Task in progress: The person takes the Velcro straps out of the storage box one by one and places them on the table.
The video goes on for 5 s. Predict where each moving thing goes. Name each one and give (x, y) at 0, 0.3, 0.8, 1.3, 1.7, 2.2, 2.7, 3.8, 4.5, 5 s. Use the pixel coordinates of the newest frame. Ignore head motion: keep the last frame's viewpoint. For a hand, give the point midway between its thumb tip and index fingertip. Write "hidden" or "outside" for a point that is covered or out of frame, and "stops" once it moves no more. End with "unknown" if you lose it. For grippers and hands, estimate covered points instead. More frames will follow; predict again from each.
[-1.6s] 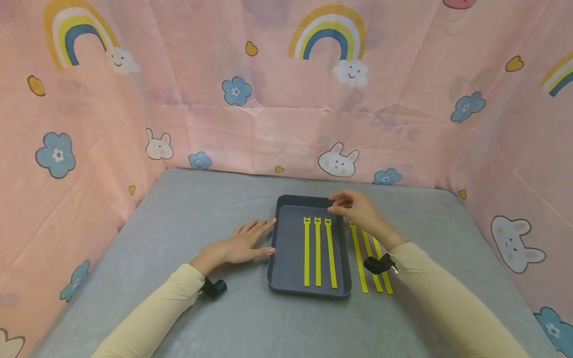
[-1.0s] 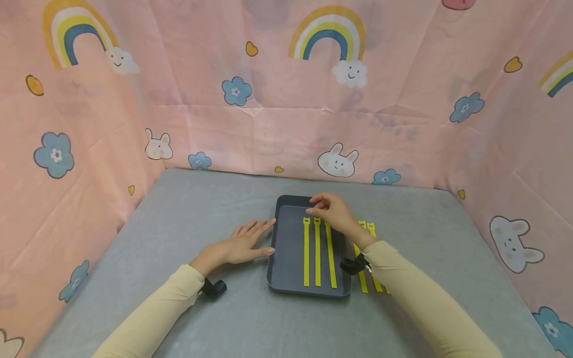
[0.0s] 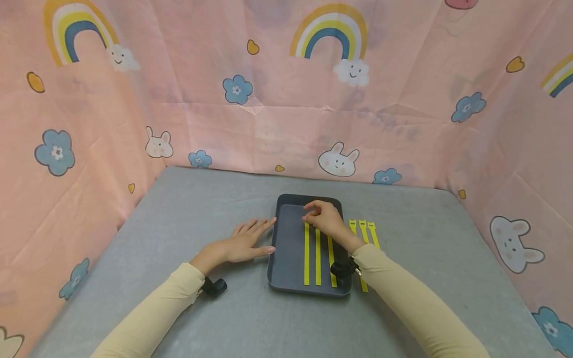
yellow Velcro strap: (307, 252) (307, 252) (307, 252) (307, 252) (305, 252) (305, 251) (305, 246) (317, 217) (369, 213) (399, 233)
right hand: (312, 213) (314, 215) (315, 217) (315, 219) (314, 220) (313, 219) (313, 212) (328, 182) (381, 173) (407, 194)

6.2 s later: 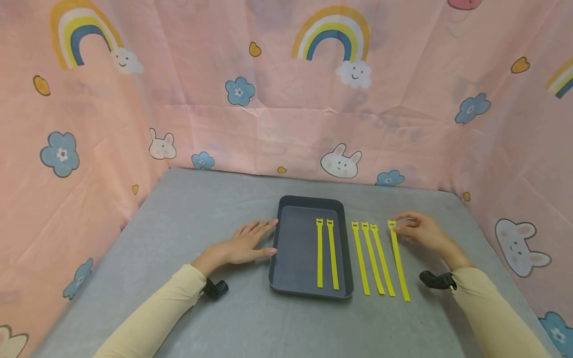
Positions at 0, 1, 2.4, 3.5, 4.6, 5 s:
yellow Velcro strap: (320, 253) (320, 253) (320, 253) (317, 253) (308, 251) (307, 251)
right hand: (399, 223) (392, 225) (324, 204) (318, 208) stops

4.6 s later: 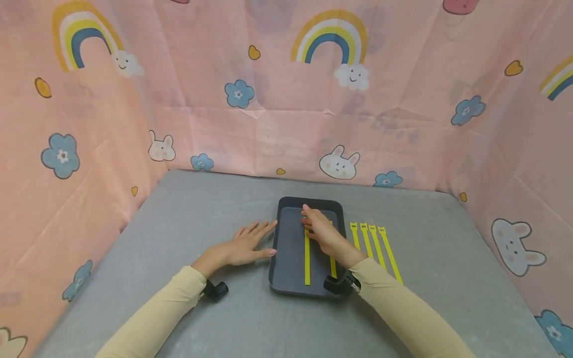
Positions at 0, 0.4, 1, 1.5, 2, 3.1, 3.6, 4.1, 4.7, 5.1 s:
yellow Velcro strap: (307, 252) (307, 251) (307, 251) (308, 251) (308, 250) hidden (370, 215) (416, 241) (418, 270) (408, 265)
right hand: (311, 209) (314, 209) (313, 219) stops

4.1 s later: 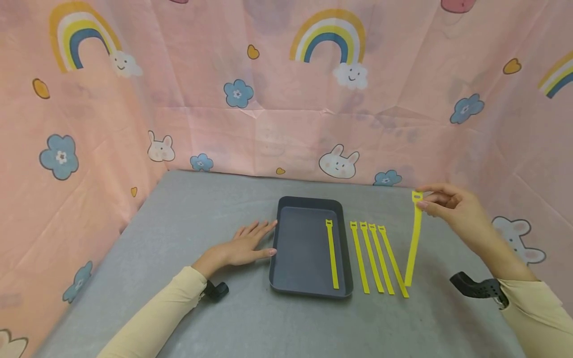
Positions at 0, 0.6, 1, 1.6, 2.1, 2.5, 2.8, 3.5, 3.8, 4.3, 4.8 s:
yellow Velcro strap: (415, 240) (418, 268) (408, 263) stops
right hand: (423, 197) (414, 226) (399, 227) (387, 213) (354, 213) (340, 218) (332, 225) (327, 232) (326, 230) (322, 232) (318, 230)

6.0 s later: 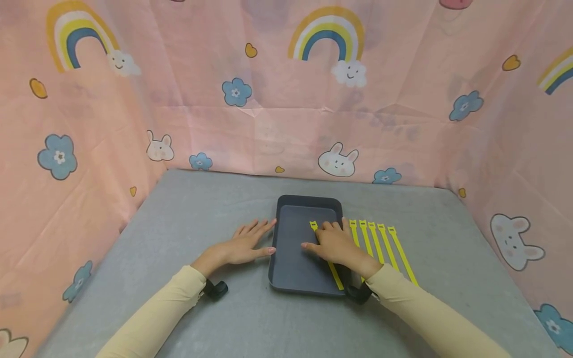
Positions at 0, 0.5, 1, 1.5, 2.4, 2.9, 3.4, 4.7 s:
yellow Velcro strap: (327, 256) (311, 256) (303, 255) stops
right hand: (318, 241) (309, 238) (303, 234) (302, 211) (309, 210) (309, 215) (308, 219) (308, 224)

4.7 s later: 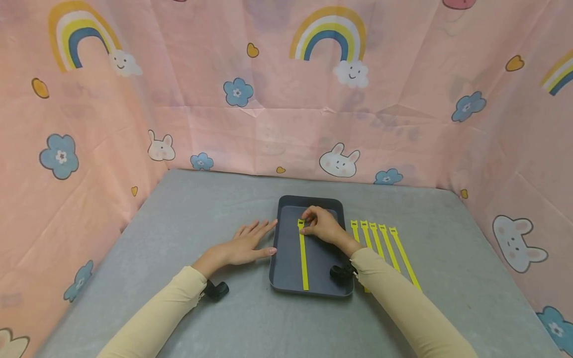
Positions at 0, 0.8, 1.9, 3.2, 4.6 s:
yellow Velcro strap: (304, 255) (302, 254) (300, 247) (310, 223) (414, 234)
right hand: (309, 225) (309, 223) (310, 213) (321, 188) (422, 194)

